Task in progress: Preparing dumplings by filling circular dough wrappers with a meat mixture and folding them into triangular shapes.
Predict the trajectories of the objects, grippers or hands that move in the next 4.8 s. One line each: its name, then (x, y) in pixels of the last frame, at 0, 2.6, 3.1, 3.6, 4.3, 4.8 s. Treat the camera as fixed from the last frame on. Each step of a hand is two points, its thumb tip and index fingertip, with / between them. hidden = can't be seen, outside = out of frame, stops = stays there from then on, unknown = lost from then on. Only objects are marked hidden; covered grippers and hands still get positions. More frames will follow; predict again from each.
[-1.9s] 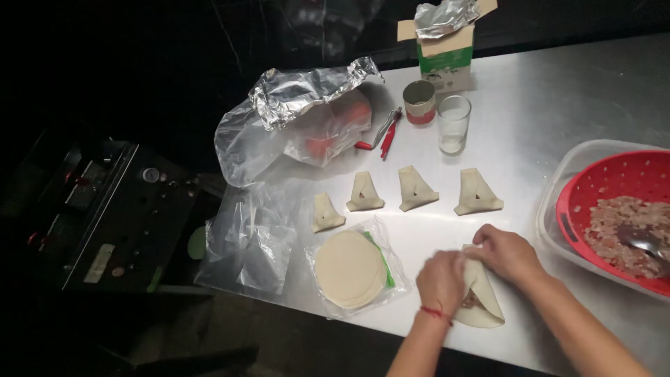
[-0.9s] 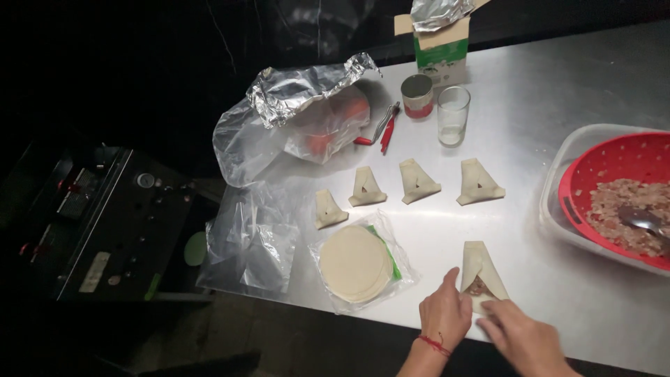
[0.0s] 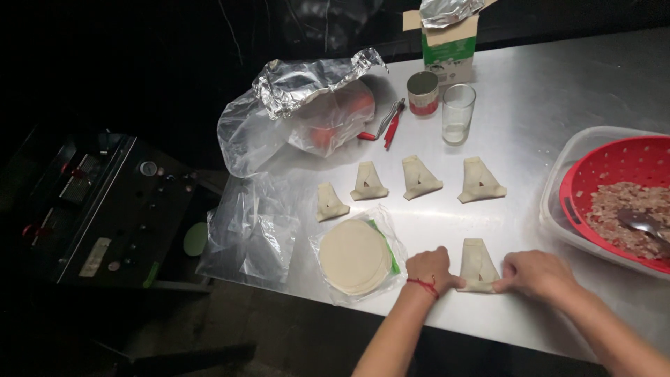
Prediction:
filled dough dumpling: (477, 268) (496, 136) stops
dough dumpling wrapper: hidden hidden (358, 257) (374, 250) (374, 243) (430, 250)
left hand: (464, 284)/(444, 269) (490, 123)/(460, 118) (350, 257)/(334, 244) (342, 242)/(337, 243) (362, 238)/(363, 238) (335, 238)/(334, 237)

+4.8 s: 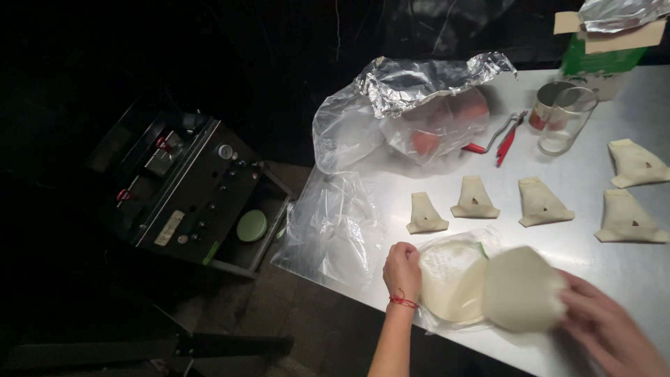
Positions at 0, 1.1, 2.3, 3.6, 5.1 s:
dough dumpling wrapper: (522, 290) (606, 335) stops
left hand: (414, 252)/(414, 251) (356, 232)/(342, 216) outside (628, 293)/(596, 260) (602, 320)/(590, 307)
right hand: (566, 293)/(553, 275) outside outside outside outside

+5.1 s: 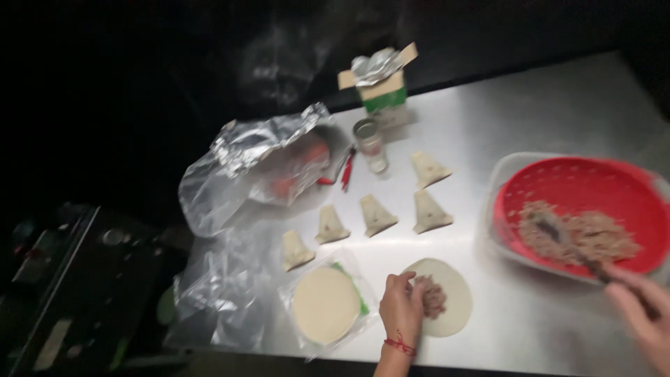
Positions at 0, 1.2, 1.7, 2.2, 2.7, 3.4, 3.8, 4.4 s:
metal spoon with black handle: (579, 254) (576, 265) (499, 293) (465, 329) (574, 269) (602, 266) (575, 260) (471, 300)
red colander of meat filling: (582, 217) (573, 220) (564, 217) stops
left hand: (424, 286)/(417, 278) (537, 244)/(497, 212) (413, 278)/(403, 267) (428, 299)/(420, 285) (441, 300)/(417, 275) (546, 265)/(532, 246) (541, 240)/(534, 229) (430, 295)/(425, 285)
right hand: (607, 291)/(607, 276) (603, 286)/(590, 278) (533, 323)/(526, 311) (496, 362)/(494, 344) (606, 309)/(605, 296) (613, 288)/(613, 269) (608, 279)/(596, 277) (490, 325)/(491, 307)

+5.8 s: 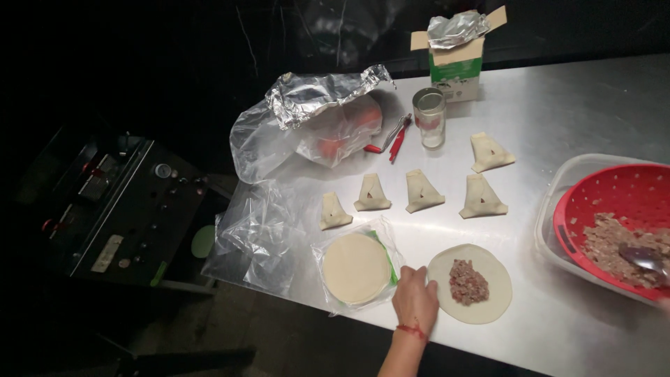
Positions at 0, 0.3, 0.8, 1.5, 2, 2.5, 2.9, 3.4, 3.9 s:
left hand: (433, 282)/(425, 268) (436, 273)/(428, 266) (440, 275)/(433, 272) (459, 272)/(448, 273) (462, 283)/(464, 277) (446, 260)/(446, 250) (449, 260)/(458, 254) (461, 314)/(445, 282) (455, 305)/(452, 293)
right hand: (601, 307)/(603, 293) (503, 280)/(510, 270) (497, 275)/(505, 272) (472, 291)/(474, 282) (455, 250)/(470, 251) (462, 254)/(459, 242) (482, 263)/(465, 254) (480, 326)/(483, 313) (467, 313)/(469, 299)

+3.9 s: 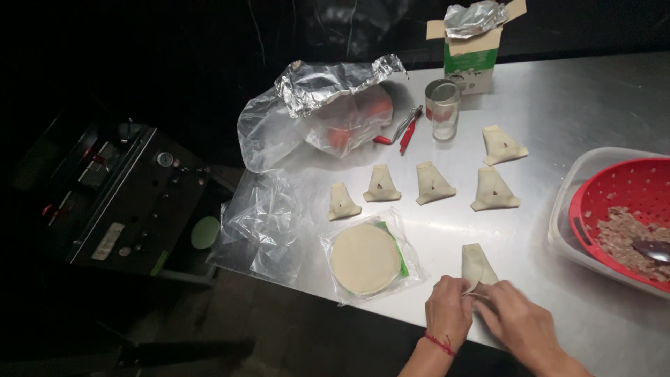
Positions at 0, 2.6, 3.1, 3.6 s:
dough dumpling wrapper: (477, 275) (469, 150) stops
stack of round dough wrappers: (365, 259) (365, 259) (365, 259) (379, 257)
left hand: (469, 298)/(466, 287) (470, 139)/(445, 132) (355, 253)/(344, 239) (349, 237)/(348, 237)

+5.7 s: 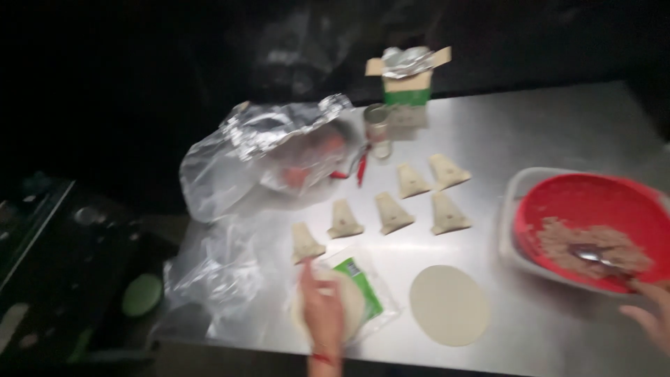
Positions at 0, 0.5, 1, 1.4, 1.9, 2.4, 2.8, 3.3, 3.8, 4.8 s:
metal spoon with black handle: (609, 266) outside outside (666, 281) (620, 287) (552, 307) (483, 327) (479, 351) (566, 308) (639, 287)
stack of round dough wrappers: (328, 308) (341, 313) stops
red colander of meat filling: (597, 232) (628, 238) (640, 243) (651, 243) (654, 244) (596, 239) (596, 239) (596, 239) (596, 239) (659, 250)
left hand: (341, 283)/(314, 259) (548, 274)/(529, 236) (567, 274)/(548, 240) (588, 278)/(559, 239) (598, 264)/(552, 228) (428, 282)/(416, 272) (441, 308)/(438, 305) (442, 312)/(436, 312) (448, 305)/(443, 293) (578, 273)/(562, 252)
right hand: (627, 306)/(635, 280) outside (666, 303)/(655, 276) (653, 314)/(652, 294) (623, 305)/(614, 298) (574, 334)/(564, 318) (492, 358)/(491, 339) outside/(491, 363) (575, 339)/(572, 319) (628, 310)/(630, 302)

